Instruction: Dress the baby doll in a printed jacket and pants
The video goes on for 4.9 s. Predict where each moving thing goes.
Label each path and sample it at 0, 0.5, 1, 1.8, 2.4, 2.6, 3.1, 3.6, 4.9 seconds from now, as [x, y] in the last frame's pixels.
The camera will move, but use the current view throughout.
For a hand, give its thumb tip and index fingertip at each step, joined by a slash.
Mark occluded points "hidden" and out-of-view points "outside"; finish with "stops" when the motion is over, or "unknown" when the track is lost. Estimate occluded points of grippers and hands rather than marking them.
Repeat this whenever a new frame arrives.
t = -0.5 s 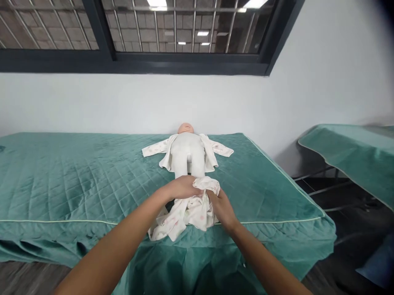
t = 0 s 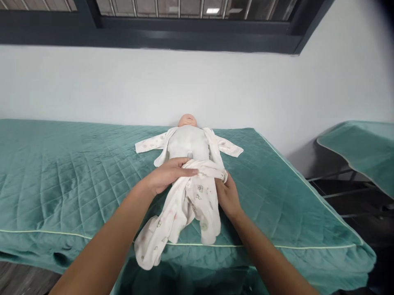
white printed baby pants: [188, 201] [188, 185] [186, 186] [185, 176] [190, 174] [189, 171] stops
left hand: [201, 173]/[201, 170] [196, 157]/[197, 152] [193, 162]/[198, 156] [193, 145]/[189, 148] [196, 162]/[196, 155] [189, 148]/[191, 144] [189, 153]/[191, 144] [188, 149]/[188, 143] [192, 159]/[195, 155]
right hand: [214, 175]/[211, 173] [210, 164]/[208, 160] [212, 168]/[212, 164] [194, 159]/[193, 149] [203, 144]/[199, 142] [199, 145]/[199, 144] [201, 147]/[198, 143] [189, 154]/[186, 151] [194, 153]/[192, 146]

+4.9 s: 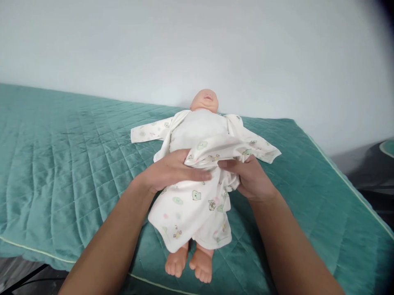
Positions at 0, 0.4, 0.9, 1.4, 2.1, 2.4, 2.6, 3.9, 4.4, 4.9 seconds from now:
white printed baby pants: [200, 193] [197, 197] [198, 229] [194, 247] [187, 252] [187, 248] [191, 249] [192, 197] [198, 204] [199, 193]
left hand: [210, 175]/[214, 164] [198, 153]/[204, 154] [185, 208]/[197, 193] [170, 286]/[167, 253] [154, 288]/[163, 276] [159, 266]/[167, 253] [164, 261]/[168, 245] [174, 152]/[179, 147] [188, 151]/[184, 156] [197, 134]/[192, 139]
right hand: [215, 162]/[211, 147] [199, 188]/[194, 175] [189, 203]/[190, 186] [186, 213]/[194, 201] [184, 221]/[190, 199] [182, 213]/[188, 196] [184, 219]/[185, 201] [198, 174]/[204, 173] [222, 169]/[224, 169] [226, 152]/[231, 159]

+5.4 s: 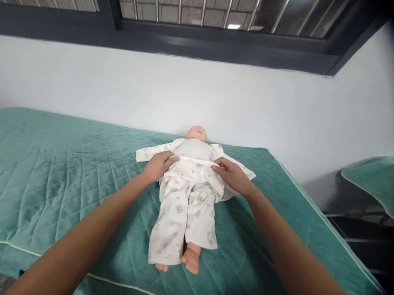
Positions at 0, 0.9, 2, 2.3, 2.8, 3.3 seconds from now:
white printed baby pants: [188, 201] [187, 198] [187, 199] [187, 197] [186, 191] [186, 195]
left hand: [178, 158]/[169, 164] [173, 150]/[170, 157] [179, 150]/[179, 150] [191, 154]/[188, 151] [178, 145]/[175, 146] [177, 153]/[173, 158]
right hand: [211, 166]/[214, 170] [210, 158]/[212, 165] [212, 159]/[211, 160] [208, 161]/[209, 162] [210, 159]/[214, 161] [210, 165]/[214, 165]

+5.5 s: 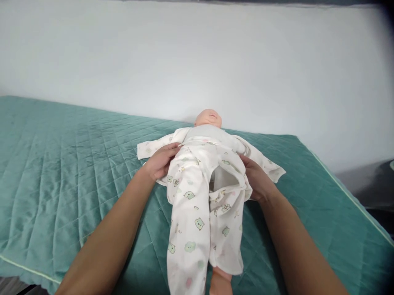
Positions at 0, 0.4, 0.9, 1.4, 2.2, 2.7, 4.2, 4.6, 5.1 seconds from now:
left hand: [186, 151]/[187, 148] [180, 161]/[184, 154] [177, 171]/[183, 163] [183, 160]/[185, 150] [187, 161]/[185, 157] [183, 169]/[185, 162] [186, 146]/[188, 144] [192, 145]/[195, 147] [192, 143]/[187, 148]
right hand: [227, 168]/[230, 161] [227, 172]/[224, 168] [226, 186]/[224, 183] [226, 178]/[225, 174] [223, 172]/[222, 166] [223, 176]/[220, 169] [234, 165]/[231, 157] [231, 155]/[229, 156] [229, 155]/[226, 156]

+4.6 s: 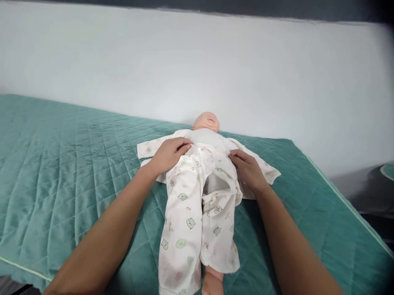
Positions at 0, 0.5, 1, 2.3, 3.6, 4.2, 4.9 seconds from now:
white printed baby pants: [200, 205] [198, 200] [200, 198] [201, 196] [197, 210] [190, 218] [199, 201]
left hand: [190, 145]/[193, 147] [189, 143]/[185, 147] [191, 133]/[189, 141] [194, 132]/[192, 133] [158, 246]/[164, 237] [151, 280]/[157, 275] [200, 270]/[207, 261]
right hand: [227, 156]/[225, 157] [226, 155]/[223, 156] [226, 152]/[225, 156] [224, 145]/[222, 146] [208, 274]/[205, 257] outside [225, 262]/[223, 256]

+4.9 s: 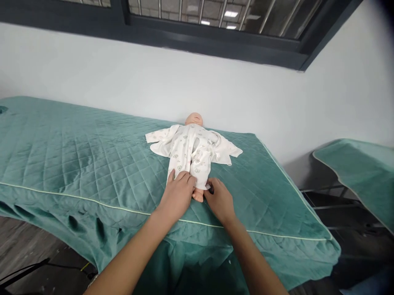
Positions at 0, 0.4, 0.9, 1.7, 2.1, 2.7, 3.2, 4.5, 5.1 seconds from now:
white printed baby pants: [192, 156] [195, 156] [193, 162] stops
white printed baby jacket: [218, 144] [218, 144] [218, 144] [218, 144] [218, 144] [218, 144] [216, 145] [196, 150] [196, 148]
left hand: [193, 187]/[197, 185] [196, 189]/[199, 188] [180, 201]/[183, 193] [178, 156]/[180, 157] [176, 160]/[177, 161] [170, 160]/[172, 159] [165, 136]/[164, 137] [198, 123]/[196, 125] [199, 121]/[199, 122]
right hand: [206, 188]/[205, 187] [215, 195]/[210, 196] [216, 204]/[212, 200] [210, 164]/[204, 166] [213, 172]/[206, 174] [215, 170]/[209, 171] [228, 153]/[234, 155] [204, 127]/[203, 130] [203, 121]/[200, 120]

